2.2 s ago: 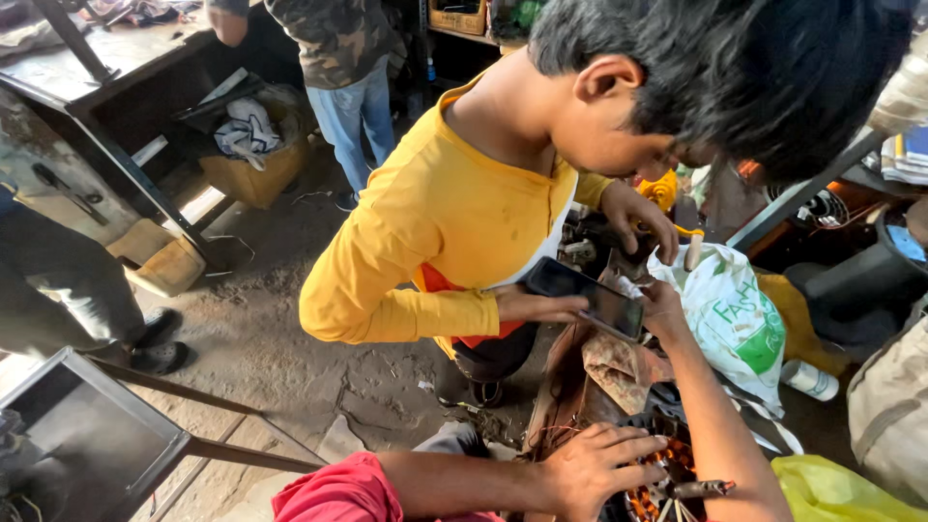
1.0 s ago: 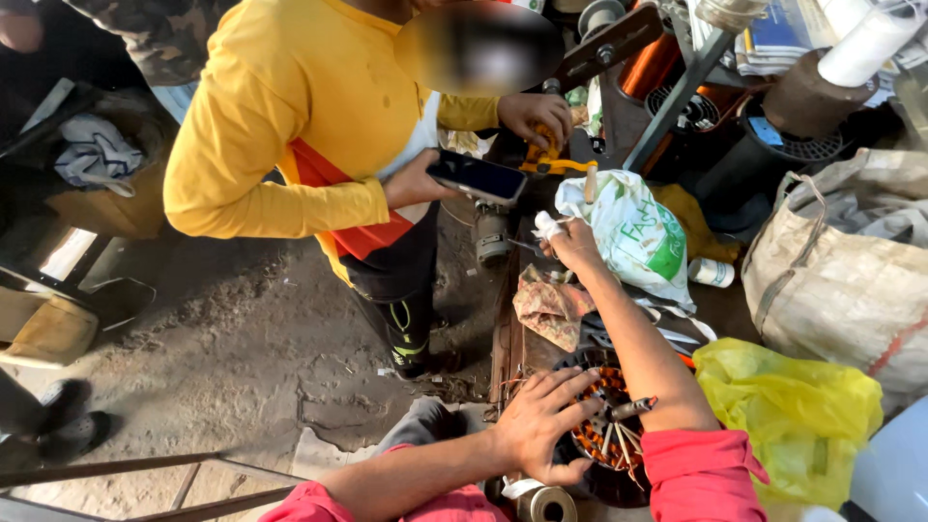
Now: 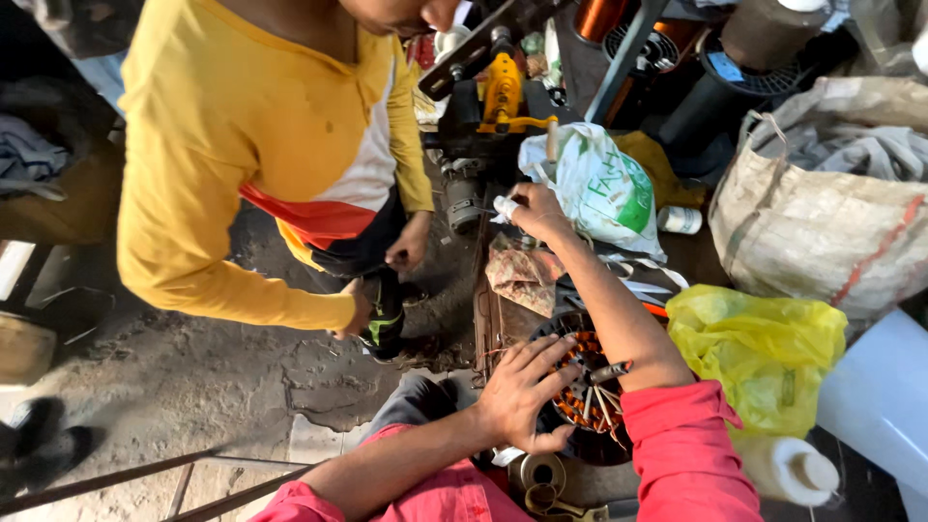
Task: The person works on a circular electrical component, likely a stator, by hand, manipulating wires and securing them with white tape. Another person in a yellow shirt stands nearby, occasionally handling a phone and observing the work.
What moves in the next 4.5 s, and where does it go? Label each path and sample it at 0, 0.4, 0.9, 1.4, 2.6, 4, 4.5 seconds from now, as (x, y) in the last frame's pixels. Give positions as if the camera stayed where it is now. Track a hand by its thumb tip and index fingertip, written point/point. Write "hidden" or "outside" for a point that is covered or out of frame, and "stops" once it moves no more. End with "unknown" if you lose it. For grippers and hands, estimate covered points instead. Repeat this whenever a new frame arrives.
left hand: (566, 431)/(573, 368) (567, 433)/(574, 369) (544, 430)/(546, 358) (447, 464)/(449, 452) (370, 410)/(362, 407) (364, 448)/(364, 455) (357, 427)/(370, 430)
right hand: (499, 202)/(508, 206) (500, 203)/(509, 209) (501, 204)/(513, 211) (500, 211)/(511, 210) (513, 224)/(519, 219) (512, 227)/(508, 212) (504, 235)/(509, 225)

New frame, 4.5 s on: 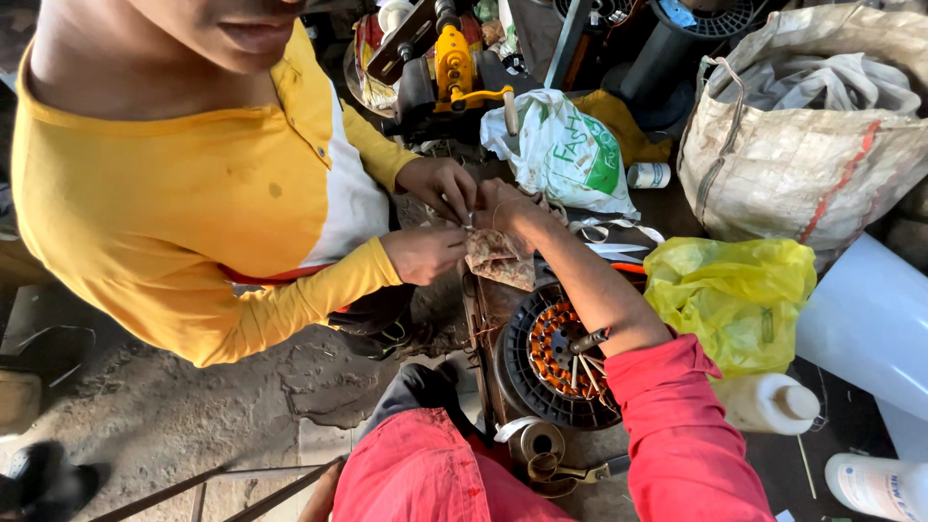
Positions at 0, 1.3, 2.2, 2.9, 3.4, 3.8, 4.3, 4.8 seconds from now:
left hand: (359, 436)/(373, 435) (359, 434)/(379, 436) (359, 436)/(378, 435) (364, 436)/(377, 438) (374, 439)/(386, 434) (552, 446)/(549, 424) outside (701, 177)/(708, 145)
right hand: (475, 221)/(479, 209) (478, 211)/(471, 198) (486, 229)/(470, 211) (482, 223)/(474, 205) (534, 205)/(524, 183) (772, 112)/(791, 93) (873, 67)/(897, 50) outside

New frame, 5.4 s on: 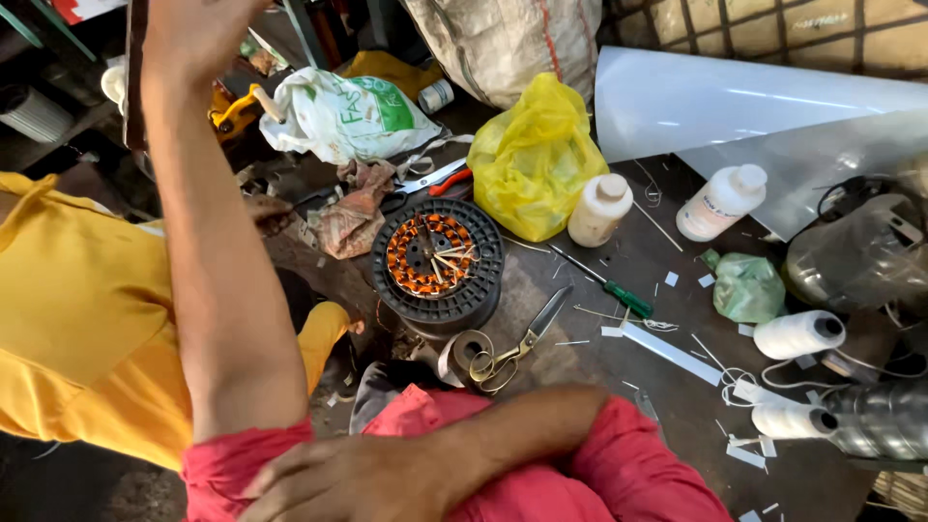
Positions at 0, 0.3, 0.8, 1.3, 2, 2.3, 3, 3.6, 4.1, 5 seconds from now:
right hand: outside (449, 374)/(452, 361) (498, 349)/(502, 338) (444, 328)/(441, 290) (428, 325)/(428, 281) stops

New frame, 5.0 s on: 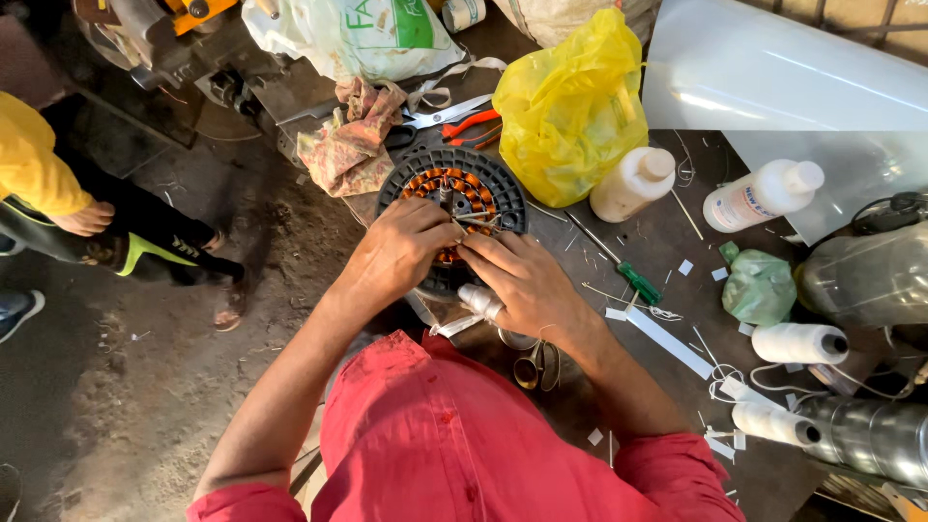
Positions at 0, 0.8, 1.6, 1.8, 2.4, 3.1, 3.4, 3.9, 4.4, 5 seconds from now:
left hand: (441, 246)/(455, 231) (444, 243)/(461, 231) (478, 243)/(484, 229) (472, 230)/(488, 213) (455, 226)/(472, 211) (446, 230)/(463, 214) (439, 227)/(462, 210) (443, 221)/(449, 206) (443, 220)/(455, 207) (453, 217)/(457, 200)
right hand: (464, 298)/(463, 249) (467, 293)/(472, 248) (501, 265)/(496, 229) (510, 241)/(502, 218) (482, 271)/(486, 212) (453, 278)/(467, 217) (456, 279)/(465, 219) (461, 277)/(461, 219) (474, 282)/(469, 223) (466, 273)/(461, 215)

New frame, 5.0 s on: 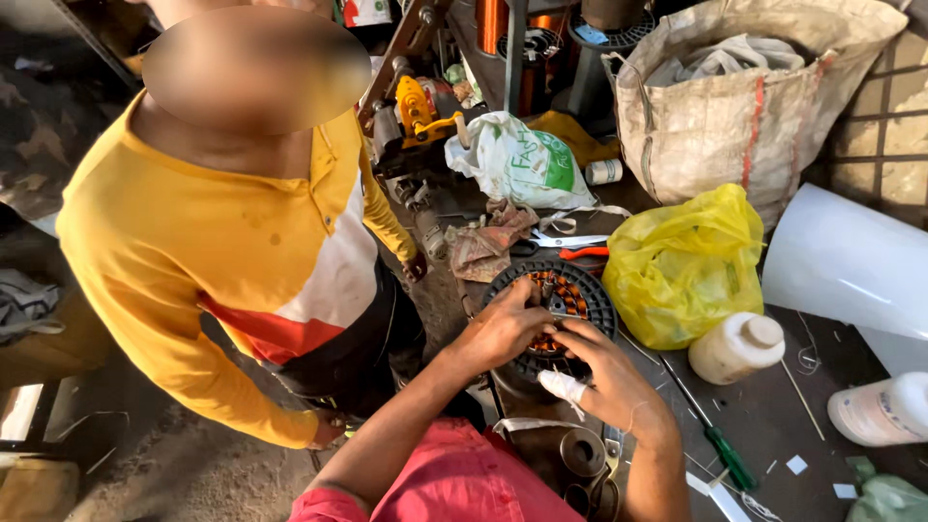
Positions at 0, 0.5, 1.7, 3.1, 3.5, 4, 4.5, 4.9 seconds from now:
left hand: (545, 330)/(552, 318) (546, 347)/(557, 330) (543, 359)/(541, 340) (534, 352)/(528, 348) (540, 347)/(542, 333) (528, 341)/(542, 327) (525, 341)/(538, 333) (531, 352)/(543, 342)
right hand: (545, 381)/(552, 331) (560, 387)/(566, 340) (548, 412)/(551, 371) (564, 403)/(564, 360) (556, 408)/(556, 363) (542, 408)/(547, 350) (544, 406)/(550, 351) (541, 395)/(548, 353)

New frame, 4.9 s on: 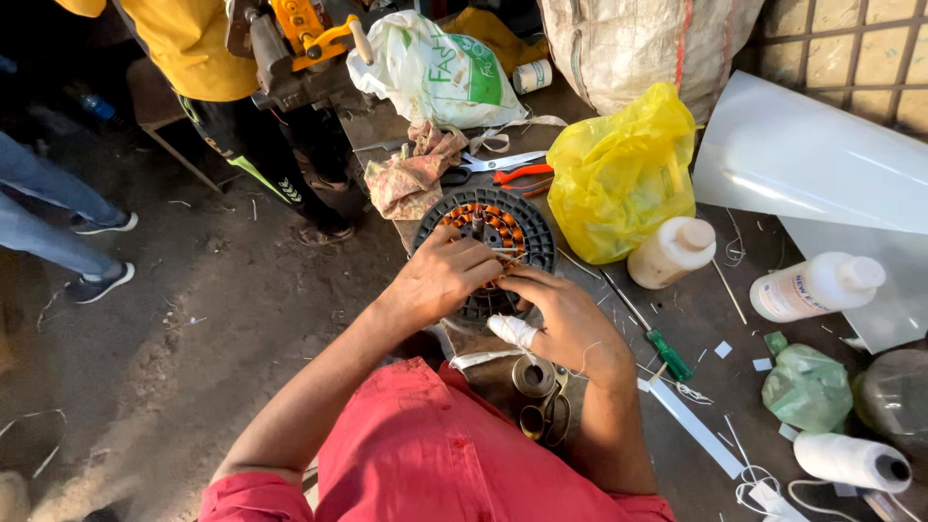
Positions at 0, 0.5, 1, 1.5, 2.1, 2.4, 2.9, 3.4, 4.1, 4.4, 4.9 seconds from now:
left hand: (481, 282)/(493, 270) (474, 279)/(492, 269) (473, 279)/(488, 269) (478, 279)/(493, 259) (483, 275)/(488, 262) (478, 280)/(487, 270) (483, 285)/(481, 268) (459, 263)/(434, 218) (482, 276)/(503, 259) (475, 282)/(483, 265) (457, 266)/(463, 251)
right hand: (495, 326)/(501, 281) (486, 317)/(495, 280) (498, 327)/(500, 284) (496, 325)/(502, 279) (498, 330)/(505, 277) (506, 330)/(511, 280) (515, 305)/(519, 260) (539, 284)/(534, 221) (535, 312)/(525, 282) (520, 313)/(510, 280) (479, 318)/(474, 288)

